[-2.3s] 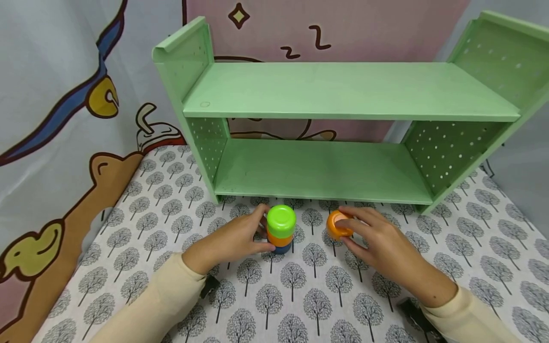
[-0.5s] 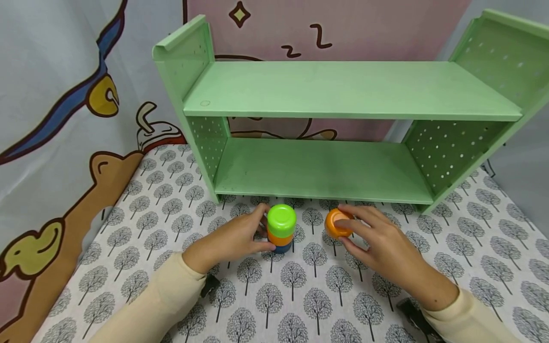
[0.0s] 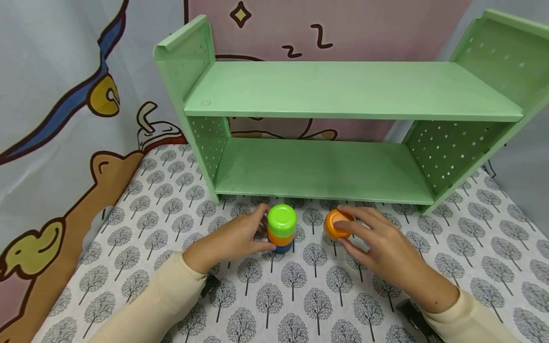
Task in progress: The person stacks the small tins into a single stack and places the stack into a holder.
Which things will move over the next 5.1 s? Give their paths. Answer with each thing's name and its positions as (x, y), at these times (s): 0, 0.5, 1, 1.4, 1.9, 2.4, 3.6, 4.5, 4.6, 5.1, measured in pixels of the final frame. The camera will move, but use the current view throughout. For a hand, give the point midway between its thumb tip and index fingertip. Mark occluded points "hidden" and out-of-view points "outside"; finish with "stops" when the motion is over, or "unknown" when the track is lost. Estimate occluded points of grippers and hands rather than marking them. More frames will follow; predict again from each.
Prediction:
small orange tin: (338, 225) (337, 225) (335, 223) (335, 222) (330, 220) (328, 219) (319, 216) (314, 214) stops
right hand: (344, 234) (343, 235) (340, 232) (340, 231) (336, 230) (334, 231) (325, 226) (320, 225) stops

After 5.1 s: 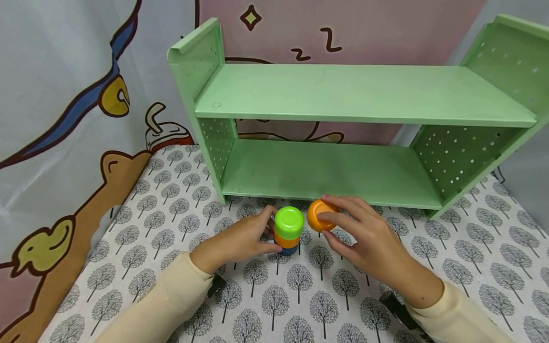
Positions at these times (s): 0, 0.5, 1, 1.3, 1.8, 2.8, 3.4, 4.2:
small orange tin: (322, 215) (322, 215) (321, 215) (319, 214) (318, 214) (313, 213) (309, 213) (306, 212)
right hand: (328, 226) (328, 224) (326, 225) (325, 224) (323, 223) (317, 222) (315, 223) (311, 221)

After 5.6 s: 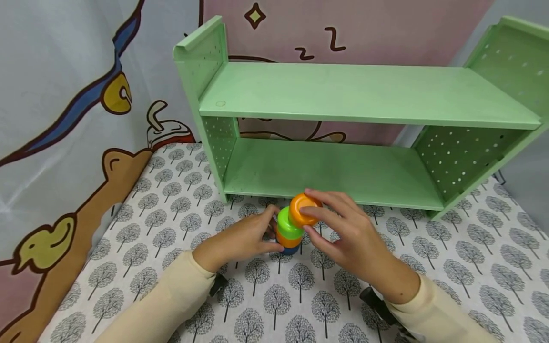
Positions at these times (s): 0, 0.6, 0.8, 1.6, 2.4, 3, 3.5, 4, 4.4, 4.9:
small orange tin: (305, 211) (301, 211) (300, 211) (297, 211) (294, 211) stops

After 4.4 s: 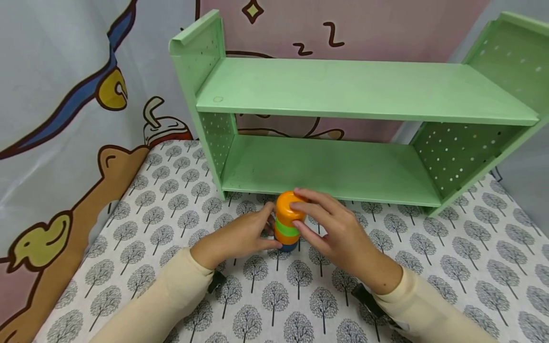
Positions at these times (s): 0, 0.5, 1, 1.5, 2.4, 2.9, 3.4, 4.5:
right hand: (298, 215) (301, 214) (305, 213) (309, 213) (313, 214) stops

